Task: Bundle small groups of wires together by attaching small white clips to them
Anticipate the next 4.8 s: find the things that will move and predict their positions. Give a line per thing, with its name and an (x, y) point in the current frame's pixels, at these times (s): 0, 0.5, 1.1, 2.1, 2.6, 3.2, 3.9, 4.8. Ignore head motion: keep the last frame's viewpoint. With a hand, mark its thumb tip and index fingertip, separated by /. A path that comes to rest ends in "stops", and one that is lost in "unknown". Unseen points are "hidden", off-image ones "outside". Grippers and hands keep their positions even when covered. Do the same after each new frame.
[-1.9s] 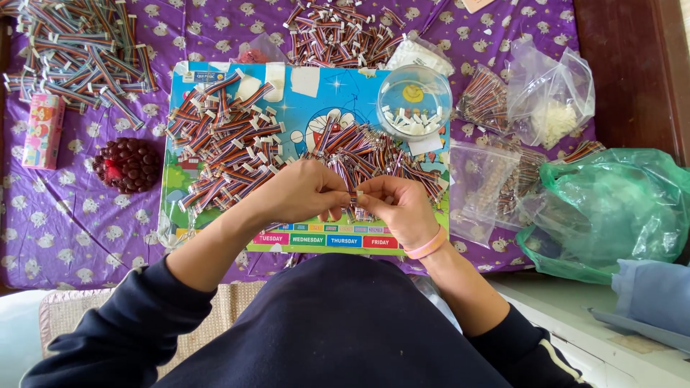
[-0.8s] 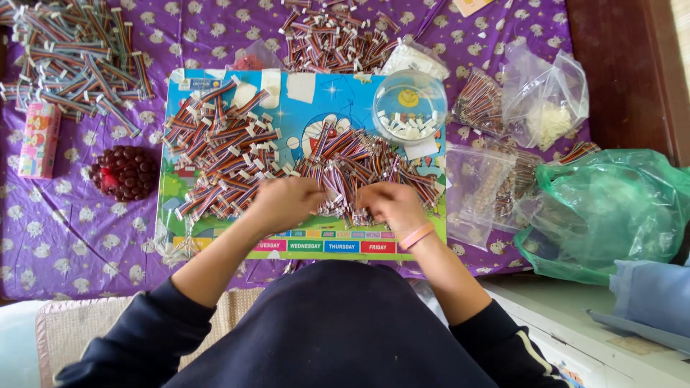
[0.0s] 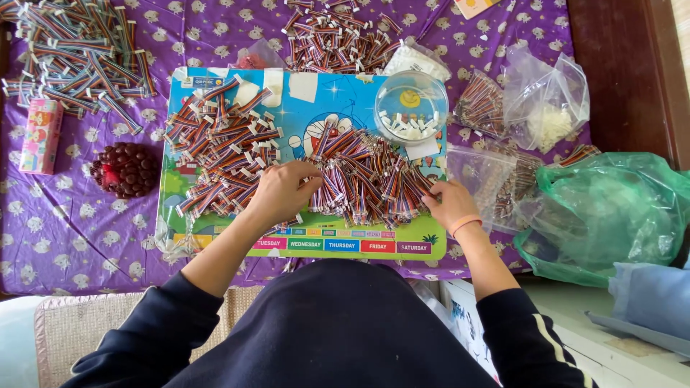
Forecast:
multicolored wire strip: (420, 186) (368, 177) (353, 173) (345, 222) (350, 203) (340, 213) (332, 230) (340, 213)
left hand: (319, 178)/(322, 176) (368, 184)/(377, 191) (376, 193)/(373, 205) (370, 197)/(365, 208) (361, 193)/(365, 206) (355, 207)/(362, 212) (359, 218)/(364, 221) (358, 208)/(364, 215)
right hand: (425, 199)/(431, 193) (373, 190)/(365, 200) (360, 208)/(357, 214) (365, 178)/(358, 184) (365, 177)/(360, 179) (370, 196)/(368, 192) (360, 192)/(350, 189) (363, 216)/(358, 206)

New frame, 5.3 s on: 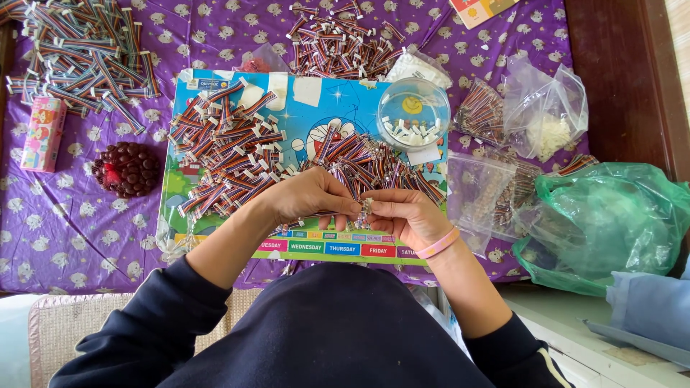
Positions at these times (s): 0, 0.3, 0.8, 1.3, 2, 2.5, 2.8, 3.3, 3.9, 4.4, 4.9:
multicolored wire strip: (332, 213) (329, 210) (331, 211) (343, 209) (346, 199) (340, 196) (336, 194) hidden hidden hidden hidden
left hand: (358, 210)/(358, 217) (359, 207)/(359, 212) (356, 211)/(359, 214) (356, 211)/(360, 218) (349, 198)/(357, 207) (341, 194)/(338, 204) (341, 194)/(333, 209) (278, 176)/(279, 170) (300, 165)/(299, 160) (292, 178)/(293, 174) (304, 187)/(305, 186)
right hand: (376, 207)/(366, 195) (376, 207)/(368, 193) (371, 207)/(366, 198) (362, 213)/(362, 205) (357, 204)/(358, 196) (353, 201)/(353, 194) (350, 198)/(350, 193) (434, 127)/(461, 121) (432, 135)/(435, 125) (413, 110)/(433, 101) (390, 121)/(401, 137)

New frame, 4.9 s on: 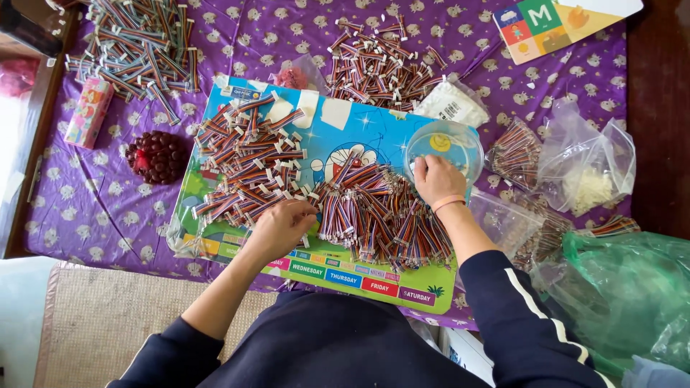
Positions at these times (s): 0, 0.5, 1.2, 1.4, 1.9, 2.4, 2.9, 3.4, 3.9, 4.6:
handful of small white clips: hidden (446, 162) (464, 161) (459, 170) hidden hidden hidden (368, 260) (364, 258) (372, 248)
multicolored wire strip: hidden hidden (295, 212) (289, 205) (316, 204) (316, 233) (337, 253) (315, 264) (304, 259) (313, 256)
left hand: (314, 217)/(317, 214) (340, 231)/(324, 232) (303, 220)/(296, 229) (284, 220)/(279, 228) (321, 214)/(320, 215) (317, 214)/(330, 215) (329, 244)/(334, 250) (335, 259)/(341, 261) (329, 241)/(336, 247) (321, 262)/(326, 266)
right hand: (415, 158)/(425, 175) (432, 138)/(430, 157) (474, 139)/(470, 132) (484, 140)/(462, 138) (317, 238)/(315, 248) (322, 264)/(318, 268) (338, 228)/(331, 228) (346, 236)/(332, 220) (340, 229)/(332, 218) (340, 246)/(330, 233)

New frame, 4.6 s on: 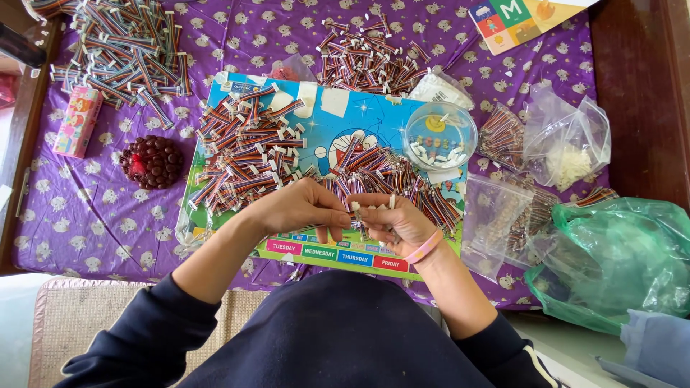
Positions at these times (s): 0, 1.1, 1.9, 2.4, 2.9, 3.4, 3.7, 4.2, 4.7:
handful of small white clips: (390, 211) (402, 203) (391, 197) (381, 194) (384, 208) (389, 213) (382, 218) (396, 225) (376, 215)
multicolored wire strip: (336, 221) (330, 213) (348, 200) (340, 195) hidden hidden hidden hidden hidden
bunch of wire strips with white clips: hidden hidden hidden hidden (287, 163) (294, 164) (298, 162) (285, 144) hidden
multicolored wire strip: hidden hidden hidden hidden hidden (316, 164) (316, 164) (316, 164) (332, 169)
left hand: (348, 221)/(351, 227) (347, 212)/(350, 213) (349, 197)/(357, 207) (343, 192)/(346, 205) (306, 184)/(304, 172) (287, 160)/(282, 161) (295, 149)/(294, 153) (297, 156)/(302, 156) (329, 166)/(329, 167)
right hand: (360, 212)/(349, 201) (366, 208)/(360, 196) (357, 201)/(359, 194) (351, 194)/(350, 189) (373, 178)/(362, 183) (379, 182)/(368, 191) (369, 185)/(358, 197) (385, 196)/(375, 201) (368, 188)/(356, 195)

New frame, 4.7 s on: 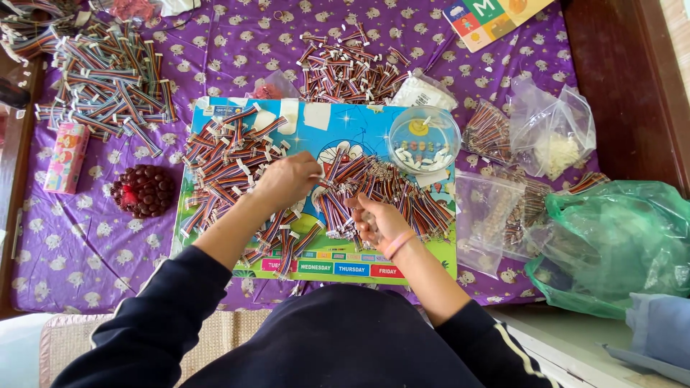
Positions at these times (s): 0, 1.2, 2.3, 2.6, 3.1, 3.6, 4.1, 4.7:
handful of small white clips: (370, 221) hidden hidden (381, 222) (386, 232) (392, 228) (391, 227) (392, 220)
multicolored wire strip: (321, 180) (352, 190) (334, 236) (329, 228) (336, 225) (323, 232) stops
left hand: (318, 177)/(319, 178) (353, 206)/(359, 206) (357, 217)/(359, 227) (351, 210)/(355, 220) (355, 221)/(359, 228) (346, 223)/(347, 232) stops
right hand: (359, 195)/(348, 203) (347, 219)/(344, 219) (355, 202)/(350, 205) (372, 198)/(350, 195) (363, 212)/(354, 207) (365, 216)/(355, 212) (363, 216)/(354, 212) (362, 222)/(356, 212)

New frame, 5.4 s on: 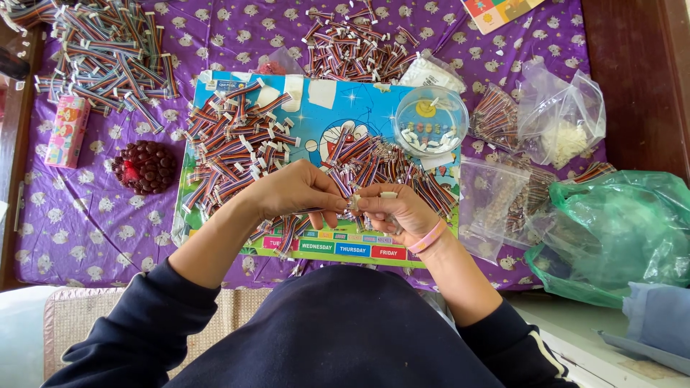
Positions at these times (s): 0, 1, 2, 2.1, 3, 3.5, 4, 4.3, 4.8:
handful of small white clips: (389, 200) (387, 200) (385, 200) (385, 199) (381, 199) (382, 196) (385, 192) (387, 193) (374, 197)
multicolored wire strip: (321, 209) (320, 210) (325, 211) (328, 211) (342, 203) (345, 197) (348, 189) (350, 190) (337, 194)
left hand: (344, 207)/(345, 211) (344, 210)/(346, 213) (346, 210)/(348, 211) (346, 207)/(349, 210) (344, 202)/(346, 213) (347, 196)/(349, 213) (348, 193)/(340, 195) (352, 183)/(345, 185) (340, 190)/(337, 196)
right hand: (359, 203)/(353, 196) (360, 206)/(354, 199) (356, 208)/(354, 202) (353, 205)/(353, 198) (353, 203)/(353, 197) (355, 197)/(355, 193) (357, 191)/(356, 187) (358, 194)/(358, 190) (345, 205)/(346, 200)

